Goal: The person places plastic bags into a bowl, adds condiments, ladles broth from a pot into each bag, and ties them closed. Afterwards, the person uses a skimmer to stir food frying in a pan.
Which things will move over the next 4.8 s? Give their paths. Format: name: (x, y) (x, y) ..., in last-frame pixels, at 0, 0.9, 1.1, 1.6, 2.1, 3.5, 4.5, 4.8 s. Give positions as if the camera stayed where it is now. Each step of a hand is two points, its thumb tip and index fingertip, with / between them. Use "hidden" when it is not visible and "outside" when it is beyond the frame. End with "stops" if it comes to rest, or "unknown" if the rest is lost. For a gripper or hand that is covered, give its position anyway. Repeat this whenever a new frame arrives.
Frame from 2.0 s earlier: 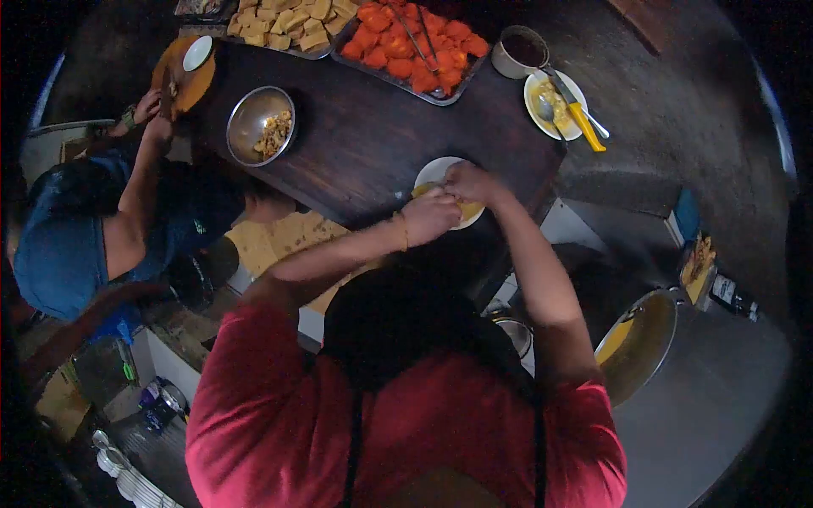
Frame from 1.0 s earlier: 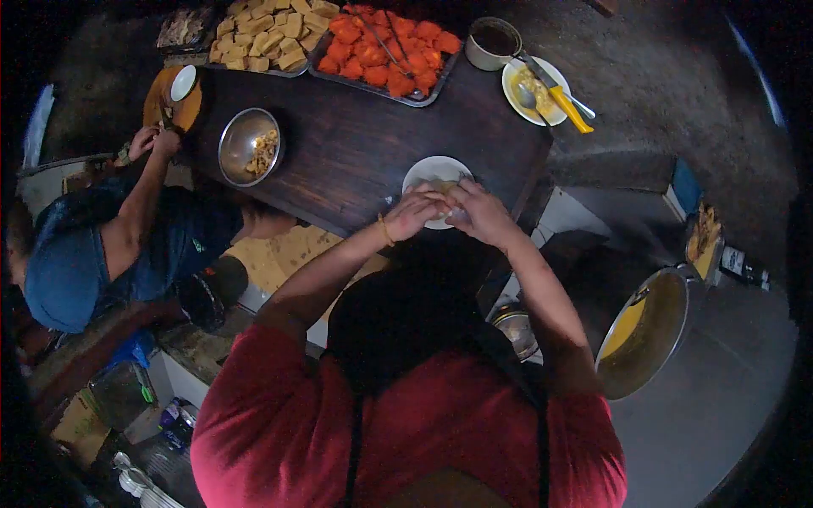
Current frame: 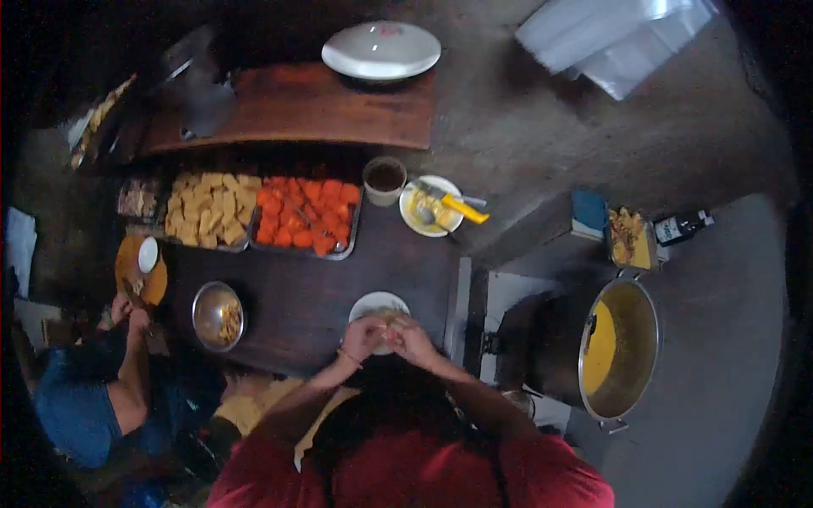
clear plastic bag for broth: (384, 325) (359, 319) (344, 299) (320, 300) stops
clear plastic bag for broth: hidden hidden hidden (584, 137) (426, 306) (346, 327) (359, 330) (364, 323)
left hand: (381, 331)/(379, 325) (334, 310)/(336, 305) (332, 302)/(334, 300) (387, 295)/(373, 266) (389, 286)/(393, 282) (283, 288)/(277, 281) (323, 358)/(331, 342) (333, 356)/(330, 315)
right hand: (388, 339)/(393, 336) (477, 186)/(479, 167) (601, 81)/(573, 81) (518, 195)/(517, 184) (393, 385)/(394, 375) (387, 297)/(387, 296) (394, 317)/(399, 303) (401, 322)/(408, 310)

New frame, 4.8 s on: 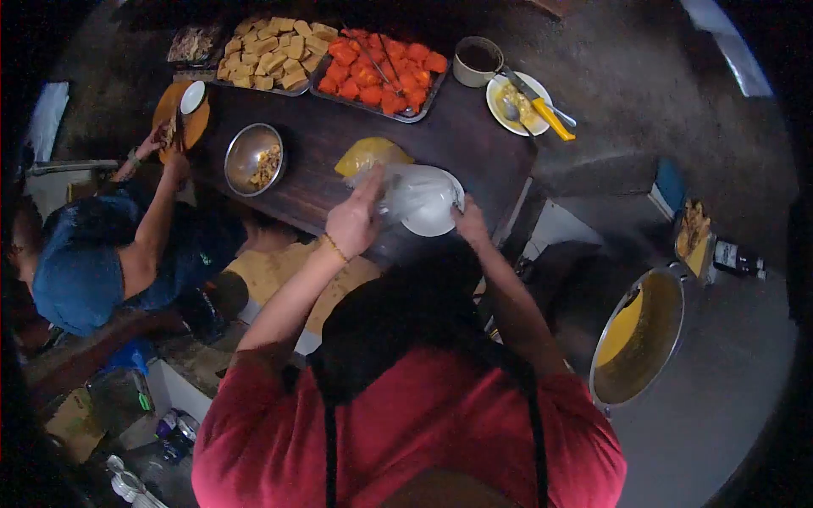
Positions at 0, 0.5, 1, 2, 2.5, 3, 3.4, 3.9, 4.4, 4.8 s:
clear plastic bag for broth: (414, 194) (502, 196) (475, 181) (471, 134) (480, 115) (472, 99) (455, 138) (459, 152) (465, 145) (473, 139)
white bowl with blue pattern: (429, 201) (516, 206) (479, 185) (470, 125) (476, 99) (487, 72) (469, 122) (470, 141) (476, 132) (485, 125)
metal spoon with dark handle: (518, 119) (518, 119) (518, 119) hidden hidden hidden (523, 120) (537, 118) (532, 123) (539, 119)
left hand: (370, 217)/(382, 169) (488, 213)/(494, 156) (471, 238)/(470, 232) (457, 153)/(452, 144) (455, 131)/(457, 127) (439, 95)/(457, 106) (426, 120)/(430, 126) (437, 153)/(432, 158) (446, 136)/(441, 137) (461, 129)/(451, 132)
right hand: (452, 208)/(463, 199) (528, 221)/(548, 202) (495, 211)/(493, 207) (429, 188)/(436, 182) (466, 137)/(470, 125) (472, 94)/(486, 71) (542, 137)/(553, 139) (546, 148)/(551, 124) (544, 162)/(547, 135) (551, 154)/(551, 127)

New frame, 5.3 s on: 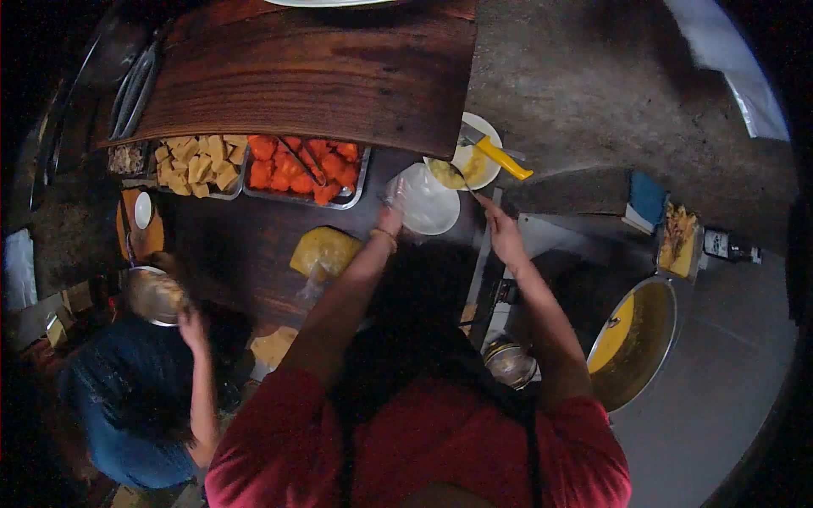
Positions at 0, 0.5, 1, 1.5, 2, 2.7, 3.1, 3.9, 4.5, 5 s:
clear plastic bag for broth: (419, 198) (412, 217) (380, 217) (371, 205) (375, 190) (396, 193) (430, 237) (574, 319) (524, 285) (552, 287)
white bowl with blue pattern: (423, 198) (416, 216) (387, 215) (377, 205) (381, 188) (403, 195) (437, 240) (574, 321) (527, 288) (555, 290)
metal spoon with dark handle: (464, 182) (475, 175) hidden hidden hidden hidden (465, 165) stops
long-handled metal ladle: (612, 324) (612, 324) (612, 324) (612, 324) (612, 324) (612, 324) (615, 308) (645, 362) (621, 323) (638, 366)
left hand: (400, 188)/(394, 191) (385, 207)/(397, 215) (350, 209)/(352, 201) (338, 197)/(345, 193) (342, 185)/(350, 184) (257, 153)/(278, 141) (298, 293)/(292, 260) (592, 315)/(587, 288) (541, 271)/(531, 264) (569, 262)/(561, 261)
right hand: (489, 214)/(482, 196) (489, 198)/(491, 192) (425, 134)/(429, 128) (415, 125)/(418, 113) (449, 130)/(446, 129) (475, 170)/(481, 166) (614, 317)/(626, 317) (667, 387)/(662, 383) (635, 317)/(631, 314) (629, 379)/(629, 379)

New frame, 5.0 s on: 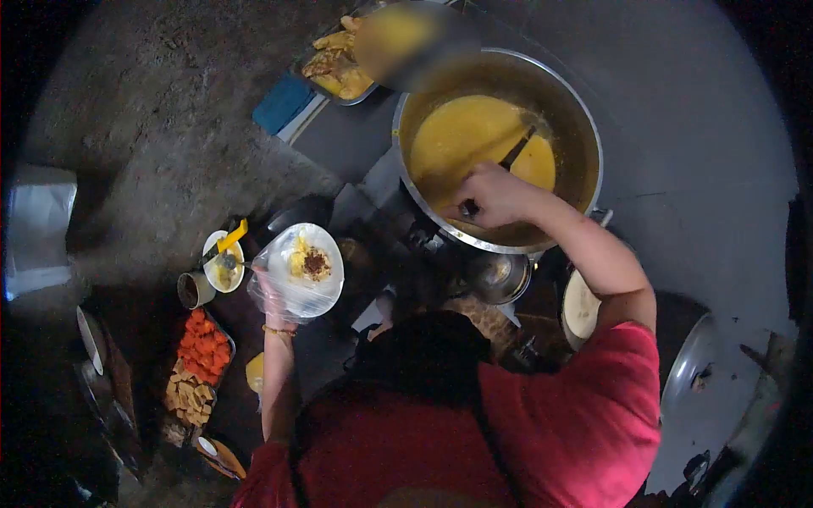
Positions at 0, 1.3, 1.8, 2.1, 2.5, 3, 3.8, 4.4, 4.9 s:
clear plastic bag for broth: (293, 274) hidden hidden hidden (304, 275) (306, 274) (307, 272) (313, 271) (314, 272)
white bowl with blue pattern: (301, 271) hidden hidden hidden (315, 270) (316, 270) (318, 270) stops
long-handled metal ladle: (508, 160) (562, 195) (516, 138) (572, 167) (593, 183) (523, 146) (577, 232) (466, 238) (466, 193)
right hand: (455, 218)/(465, 213) (532, 250)/(555, 258) (542, 104)/(540, 120) (693, 208)/(671, 231) (718, 259)/(690, 277) (500, 133)/(513, 151) (599, 341)/(606, 332) (442, 307)/(471, 299) (420, 249)/(426, 248)

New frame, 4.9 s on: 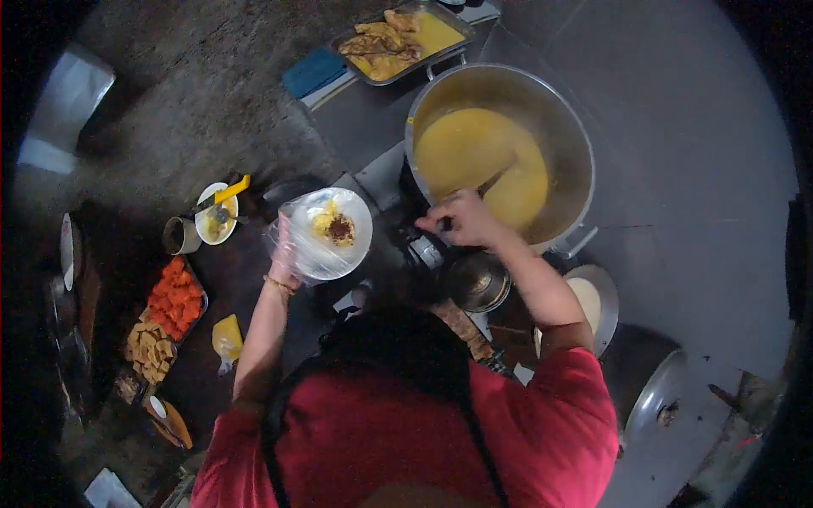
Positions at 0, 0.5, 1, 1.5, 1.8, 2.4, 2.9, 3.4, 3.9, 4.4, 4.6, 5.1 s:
clear plastic bag for broth: (320, 236) (321, 232) (328, 224) (331, 221) (328, 222) (353, 208) (325, 215) (351, 227) (383, 216) (342, 215) (346, 218) (378, 201)
white bowl with blue pattern: (329, 234) (332, 227) (340, 219) (343, 218) (340, 219) (365, 205) (338, 211) (363, 223) (395, 212) (353, 213) (356, 214) (390, 199)
long-handled metal ladle: (483, 190) (543, 235) (436, 298) (519, 299) (515, 333) (471, 425) (461, 335) (506, 371) (515, 391) (481, 321) (499, 326) (539, 322)
left hand: (279, 213)/(316, 211) (285, 220)/(309, 215) (288, 206)/(316, 206) (294, 196)/(333, 200) (295, 203)/(326, 204) (320, 198)/(347, 203) (286, 200)/(315, 208) (322, 214)/(343, 221) (346, 196)/(371, 203) (308, 203)/(328, 210) (312, 208)/(332, 215) (341, 186)/(369, 183)
right hand: (433, 231)/(439, 231) (500, 323)/(526, 324) (391, 398)/(416, 398) (586, 383)/(557, 392) (579, 497)/(548, 491) outside (504, 435)/(478, 434) outside outside (560, 452)/(531, 451) outside/(528, 507) outside

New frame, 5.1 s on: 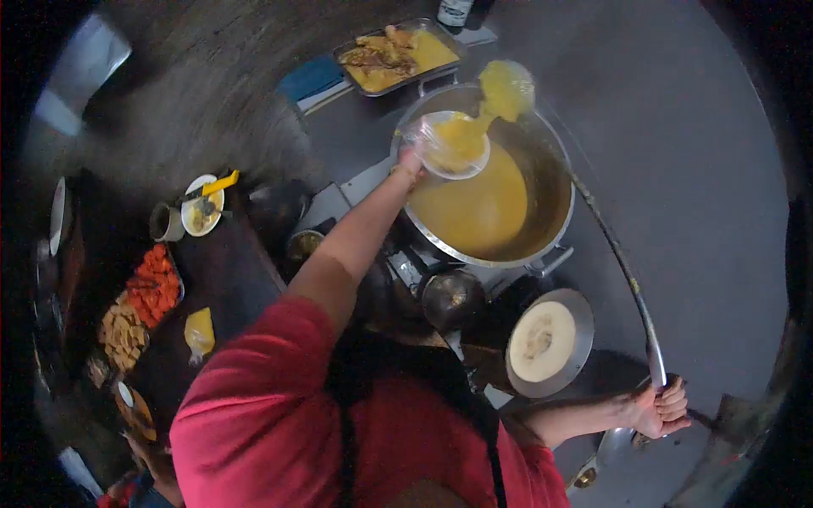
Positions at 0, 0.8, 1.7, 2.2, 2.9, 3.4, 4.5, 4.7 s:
clear plastic bag for broth: (446, 144) (283, 267) (235, 323) (214, 321) (205, 335) (214, 326) (222, 321) (214, 325)
white bowl with blue pattern: (453, 145) (293, 268) (251, 323) (233, 324) (217, 333) stops
long-handled metal ladle: (597, 216) (420, 179) (407, 180) stops
left hand: (422, 122)/(434, 134) (262, 243)/(283, 239) (216, 305)/(240, 309) (212, 317)/(206, 311) (200, 342)/(198, 334) (242, 324)/(221, 315) (233, 339)/(231, 334) (217, 335)/(225, 331)
right hand: (690, 419)/(666, 420) (376, 195)/(391, 192) (226, 309)/(232, 307) (189, 291)/(195, 295) (224, 327)/(201, 317) (210, 342)/(212, 347) (221, 330)/(220, 318) (212, 323)/(225, 318)

